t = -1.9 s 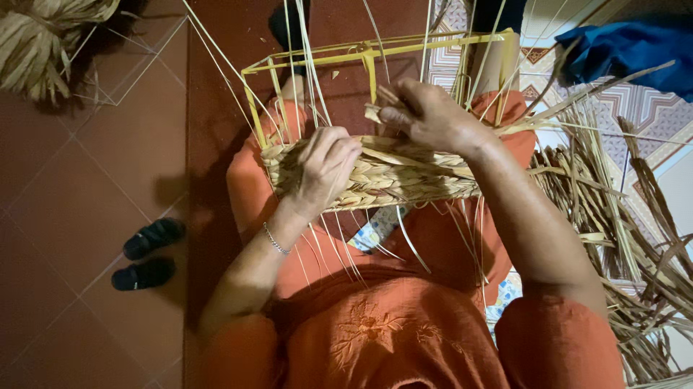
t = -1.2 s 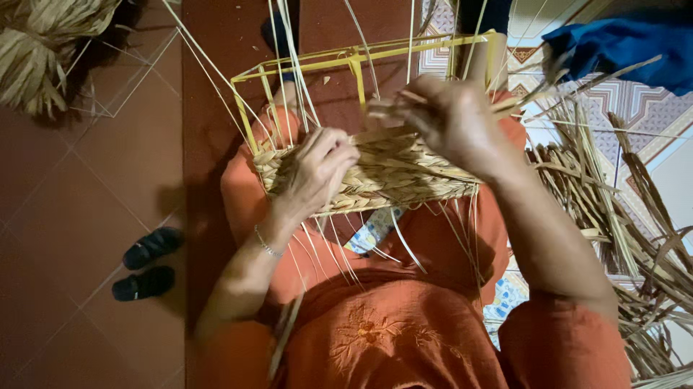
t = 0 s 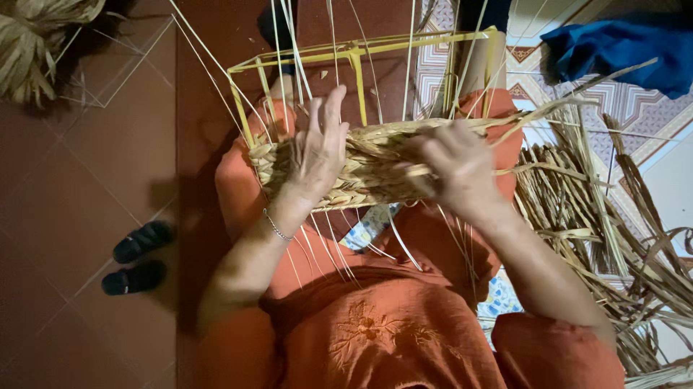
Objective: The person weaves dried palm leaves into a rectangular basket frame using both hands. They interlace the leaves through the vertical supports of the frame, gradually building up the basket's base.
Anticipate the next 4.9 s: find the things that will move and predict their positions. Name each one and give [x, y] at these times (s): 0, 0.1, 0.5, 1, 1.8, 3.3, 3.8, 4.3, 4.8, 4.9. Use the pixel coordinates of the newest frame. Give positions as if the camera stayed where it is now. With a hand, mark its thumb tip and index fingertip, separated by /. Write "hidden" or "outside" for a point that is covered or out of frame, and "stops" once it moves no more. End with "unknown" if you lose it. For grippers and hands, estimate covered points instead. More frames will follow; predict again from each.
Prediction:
long dried leaf strip: hidden hidden hidden hidden hidden [339, 92] [332, 85] [365, 92] [402, 96] [421, 100]
left hand: [337, 126]/[336, 96] [336, 127]/[347, 108] [356, 161]/[364, 131] [353, 138]/[353, 125] [350, 121]/[351, 125] [282, 81]/[283, 76] [250, 71]/[268, 75] [258, 78]/[264, 65] [254, 88]/[254, 72] [261, 95]/[260, 80]
right hand: [416, 168]/[414, 139] [413, 172]/[399, 139] [411, 159]/[419, 141] [443, 109]/[437, 99] [378, 119]/[367, 93] [387, 114]/[383, 97] [408, 108]/[402, 113] [457, 132]/[445, 131] [538, 137]/[534, 139] [563, 139]/[557, 136]

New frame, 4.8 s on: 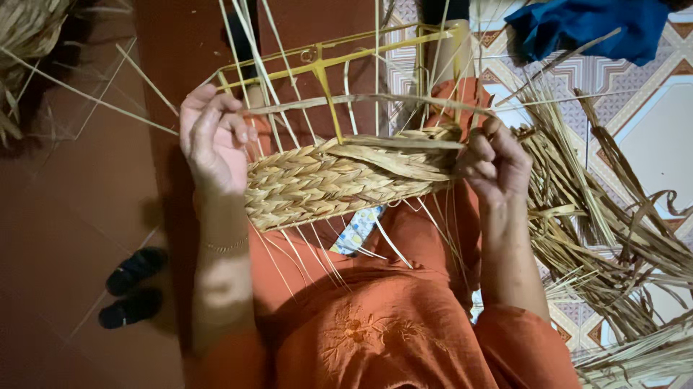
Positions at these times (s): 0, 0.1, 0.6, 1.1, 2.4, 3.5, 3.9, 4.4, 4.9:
long dried leaf strip: [363, 98] [386, 97] [561, 125] hidden hidden hidden hidden hidden hidden
left hand: [212, 108]/[212, 91] [221, 114]/[218, 98] [353, 155]/[357, 142] [344, 172]/[350, 160] [347, 158]/[340, 104] [360, 161]/[356, 137] [344, 146]/[353, 129] [347, 136]/[347, 133] [350, 126]/[359, 106]
right hand: [502, 123]/[498, 125] [527, 122]/[521, 119] [645, 160]/[651, 158] [391, 153]/[394, 145] [398, 137]/[407, 128] [399, 135]/[393, 125] [410, 130]/[424, 126] [383, 138]/[411, 134] [414, 169]/[401, 140]

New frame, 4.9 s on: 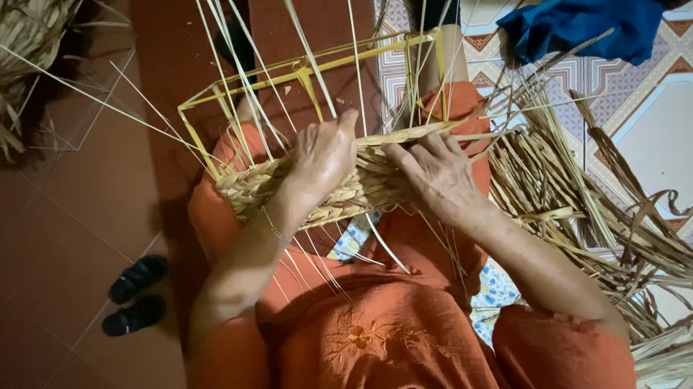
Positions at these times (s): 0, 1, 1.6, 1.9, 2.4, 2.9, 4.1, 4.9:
left hand: [342, 131]/[350, 111] [362, 151]/[362, 149] [359, 127]/[358, 86] [382, 122]/[384, 123] [376, 158]/[387, 142] [384, 146]/[387, 140] [389, 138]/[406, 124] [414, 133]/[414, 126]
right hand: [406, 170]/[391, 142] [394, 138]/[417, 126] [423, 160]/[431, 139] [429, 174]/[425, 156] [428, 131]/[423, 120] [415, 138]/[422, 124] [434, 165]/[426, 144] [438, 131]/[437, 127]

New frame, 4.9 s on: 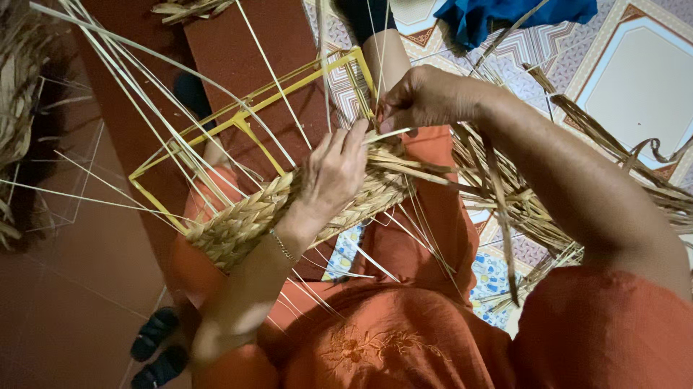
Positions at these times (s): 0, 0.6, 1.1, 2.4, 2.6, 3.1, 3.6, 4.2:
left hand: [365, 138]/[364, 131] [342, 132]/[347, 131] [336, 128]/[333, 108] [376, 145]/[367, 142] [373, 141]/[375, 129] [363, 130]/[368, 118] [355, 128]/[354, 125] [362, 134]/[375, 122]
right hand: [386, 132]/[385, 128] [400, 141]/[409, 136] [501, 152]/[506, 126] [413, 121]/[414, 115] [416, 119]/[417, 124] [412, 117]/[413, 115] [389, 129]/[410, 117] [422, 152]/[422, 139]

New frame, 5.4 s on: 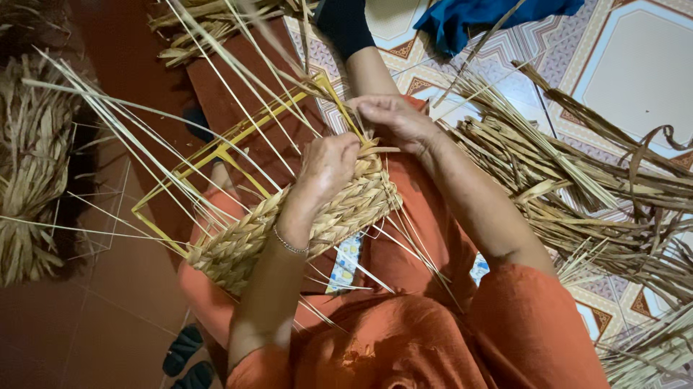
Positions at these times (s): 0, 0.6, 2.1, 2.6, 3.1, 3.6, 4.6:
yellow wire basket frame with woven leaves: [276, 192] [272, 188] [268, 187] [268, 190] [265, 189] [264, 190] [255, 192]
left hand: [354, 144]/[356, 151] [352, 143]/[357, 140] [306, 165]/[318, 156] [342, 197]/[357, 185] [329, 120]/[306, 92] [352, 172]/[322, 140] [313, 206]/[324, 189]
right hand: [362, 111]/[347, 110] [412, 97]/[410, 106] [375, 132]/[373, 129] [358, 122]/[363, 113] [352, 131]/[347, 133] [356, 131]/[354, 127] [349, 161]/[338, 142]

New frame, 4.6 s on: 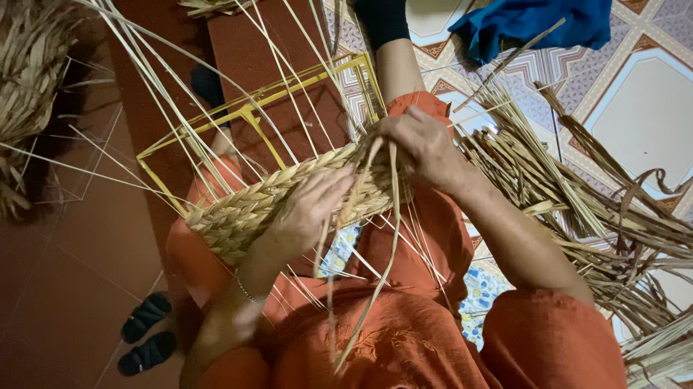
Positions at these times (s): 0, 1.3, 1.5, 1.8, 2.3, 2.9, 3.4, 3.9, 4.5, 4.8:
yellow wire basket frame with woven leaves: [281, 165] [282, 166] [282, 165] [283, 163] [281, 165] [279, 163] [284, 156] [306, 154] [313, 156] [311, 162]
left hand: [338, 189]/[353, 174] [334, 165]/[318, 147] [320, 157]/[318, 151] [359, 195]/[359, 169] [344, 141]/[340, 115] [339, 177]/[333, 153] [315, 158]/[318, 155] [318, 155]/[316, 150] [316, 152]/[317, 151] [321, 155]/[322, 152]
right hand: [381, 150]/[375, 128] [375, 148]/[370, 138] [366, 127]/[369, 122] [362, 129]/[360, 110] [366, 143]/[364, 134] [359, 140]/[358, 136] [357, 128]/[359, 105] [537, 145]/[537, 141] [557, 152]/[567, 143] [555, 149]/[557, 146]

